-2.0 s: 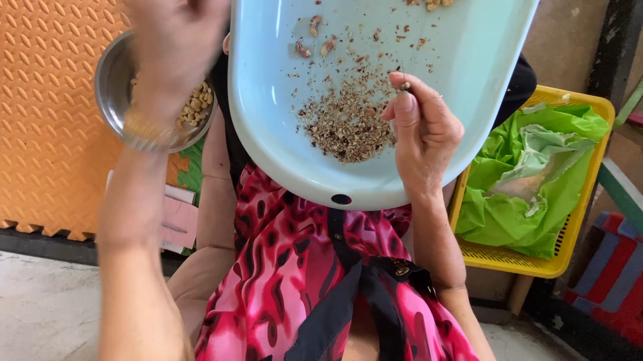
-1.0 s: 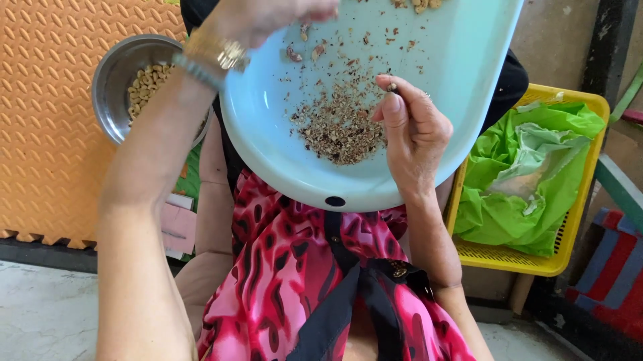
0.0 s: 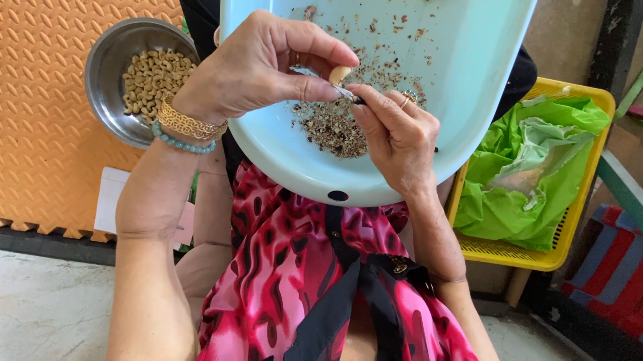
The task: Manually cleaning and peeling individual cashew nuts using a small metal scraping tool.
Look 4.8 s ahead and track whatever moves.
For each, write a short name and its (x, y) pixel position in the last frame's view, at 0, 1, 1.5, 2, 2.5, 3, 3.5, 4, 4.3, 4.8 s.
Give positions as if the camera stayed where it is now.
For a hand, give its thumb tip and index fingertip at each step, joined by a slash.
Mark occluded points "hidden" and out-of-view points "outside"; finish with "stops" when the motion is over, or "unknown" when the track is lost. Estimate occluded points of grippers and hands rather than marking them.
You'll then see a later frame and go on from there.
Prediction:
small black-handled scraping knife: (356, 99) (363, 92) (353, 101) (354, 105) (352, 109) (349, 112) (349, 110) (369, 107) (373, 108) (376, 107)
pale cashew nut: (340, 74) (335, 87) (333, 80) (328, 83) (326, 85) (324, 89) (325, 93) (332, 90) (344, 98) (347, 114)
left hand: (336, 96)/(356, 61) (338, 105)/(352, 71) (336, 102)/(346, 64) (325, 106)/(337, 67) (325, 109)/(335, 71) (325, 113)/(334, 74) (324, 116)/(336, 79) (333, 108)/(330, 79) (335, 104)/(334, 88) (338, 120)/(346, 96)
right hand: (356, 104)/(353, 88) (361, 99)/(366, 76) (352, 104)/(354, 87) (354, 110)/(349, 94) (353, 113)/(347, 99) (350, 116)/(348, 100) (348, 115)/(347, 97) (346, 115)/(358, 93) (352, 105)/(361, 94) (357, 105)/(362, 97)

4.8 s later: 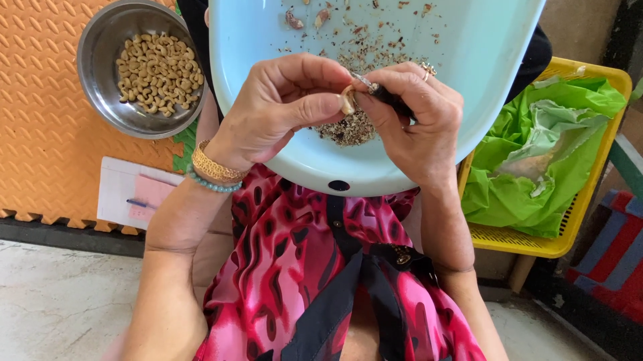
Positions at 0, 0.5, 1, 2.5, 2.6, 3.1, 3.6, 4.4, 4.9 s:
small black-handled scraping knife: (379, 91) (381, 88) (355, 91) (352, 87) (352, 86) (376, 76) (363, 78) (360, 86) (359, 84)
pale cashew nut: (348, 99) (339, 86) (330, 75) (326, 68) (326, 69) (324, 70) (328, 72) (330, 68) (326, 66)
left hand: (338, 106)/(347, 80) (335, 99)/(344, 66) (323, 91)/(328, 42) (330, 92)/(312, 43) (330, 93)/(312, 45) (319, 85)/(314, 42) (323, 86)/(320, 44) (322, 80)/(326, 36) (314, 80)/(326, 36)
right hand: (358, 89)/(363, 81) (364, 93)/(367, 72) (356, 97)/(353, 77) (351, 92)/(353, 74) (350, 91)/(354, 72) (383, 84)/(376, 70) (373, 83)/(363, 76) (365, 89)/(352, 83) (359, 87)/(360, 76)

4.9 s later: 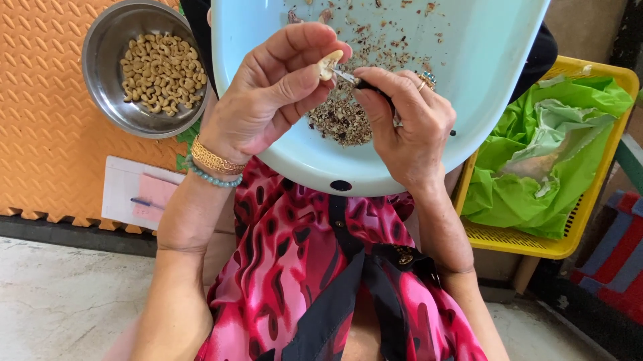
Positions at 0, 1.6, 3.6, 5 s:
small black-handled scraping knife: (361, 83) (389, 81) (418, 55) (374, 87)
pale cashew nut: (328, 65) (195, 38) hidden hidden
left hand: (316, 80)/(327, 35) (209, 51)/(192, 24) outside (351, 85)/(365, 37)
right hand: (361, 87)/(362, 75) (389, 86)/(391, 70) (421, 69)/(419, 48) (373, 91)/(375, 75)

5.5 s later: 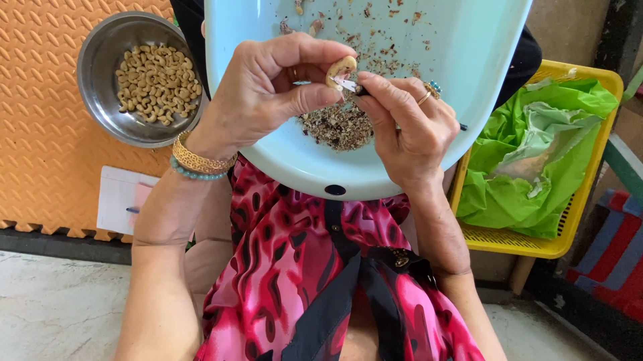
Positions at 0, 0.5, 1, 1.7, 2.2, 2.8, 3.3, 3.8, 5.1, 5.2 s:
small black-handled scraping knife: (360, 90) (356, 85) (366, 79) (363, 79) (360, 83) (382, 76) (387, 80) (395, 76) (354, 88) (352, 87)
plump curved cashew nut: (340, 70) (332, 68) (329, 70) (329, 73) (327, 64) (345, 79) (345, 86) (350, 84) (332, 72) (329, 73)
left hand: (336, 98)/(348, 53) (331, 92)/(342, 44) (328, 93)/(339, 48) (329, 93)/(341, 52) (326, 84)/(338, 48) (348, 91)/(356, 59) (349, 97)/(358, 67) (352, 101)/(362, 63) (335, 96)/(339, 51) (335, 95)/(336, 54)

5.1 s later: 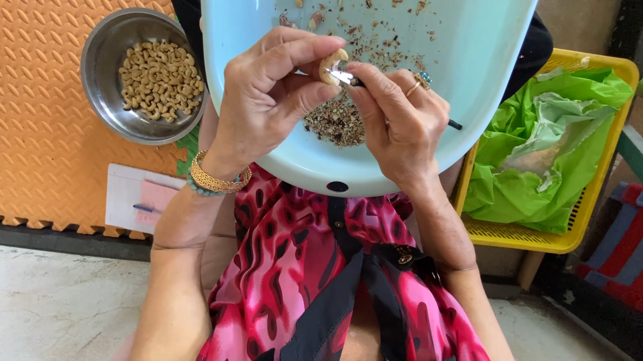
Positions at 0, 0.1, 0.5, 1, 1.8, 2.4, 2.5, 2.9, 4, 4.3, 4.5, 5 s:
plump curved cashew nut: (331, 65) (328, 66) (324, 70) (324, 68) (321, 69) (324, 76) (322, 71) (317, 67) (320, 78) (321, 75) (318, 72) (323, 69)
left hand: (334, 89)/(338, 42) (334, 88)/(335, 45) (325, 94)/(332, 47) (322, 89)/(336, 44) (320, 89)/(326, 45) (315, 90)/(331, 57) (315, 89)/(326, 51) (312, 89)/(322, 44) (316, 97)/(324, 56) (312, 93)/(324, 56) (315, 93)/(321, 49) (324, 92)/(327, 48)
right hand: (353, 84)/(355, 67) (350, 82)/(355, 66) (354, 82)/(360, 60) (355, 91)/(348, 74) (350, 84)/(352, 66) (353, 85)/(359, 65) (352, 90)/(354, 70) (348, 95)/(343, 80) (345, 91)/(349, 71) (352, 81)/(363, 62) (362, 83)/(362, 62) (346, 83)/(354, 63)

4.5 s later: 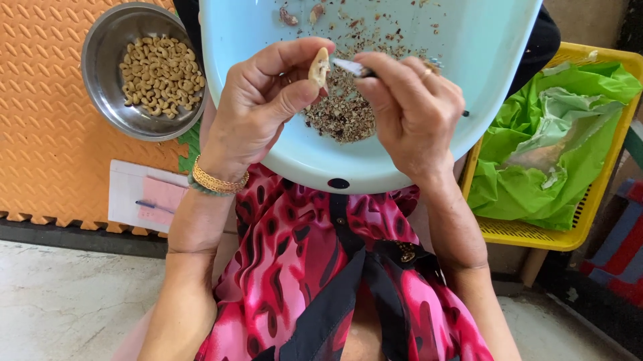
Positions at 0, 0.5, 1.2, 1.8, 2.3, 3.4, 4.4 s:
small black-handled scraping knife: (366, 71) (350, 75) (369, 65) (347, 83) (349, 76) (352, 74) (378, 60)
left hand: (315, 90)/(321, 44) (324, 88)/(328, 43) (328, 80)/(324, 42) (329, 84)/(326, 49) (325, 85)/(326, 55) (332, 82)/(325, 51) (320, 81)/(328, 52)
right hand: (364, 79)/(363, 57) (347, 79)/(355, 59) (363, 73)/(363, 54) (346, 87)/(346, 68) (344, 81)/(354, 59) (351, 79)/(350, 59) (355, 67)/(359, 40)

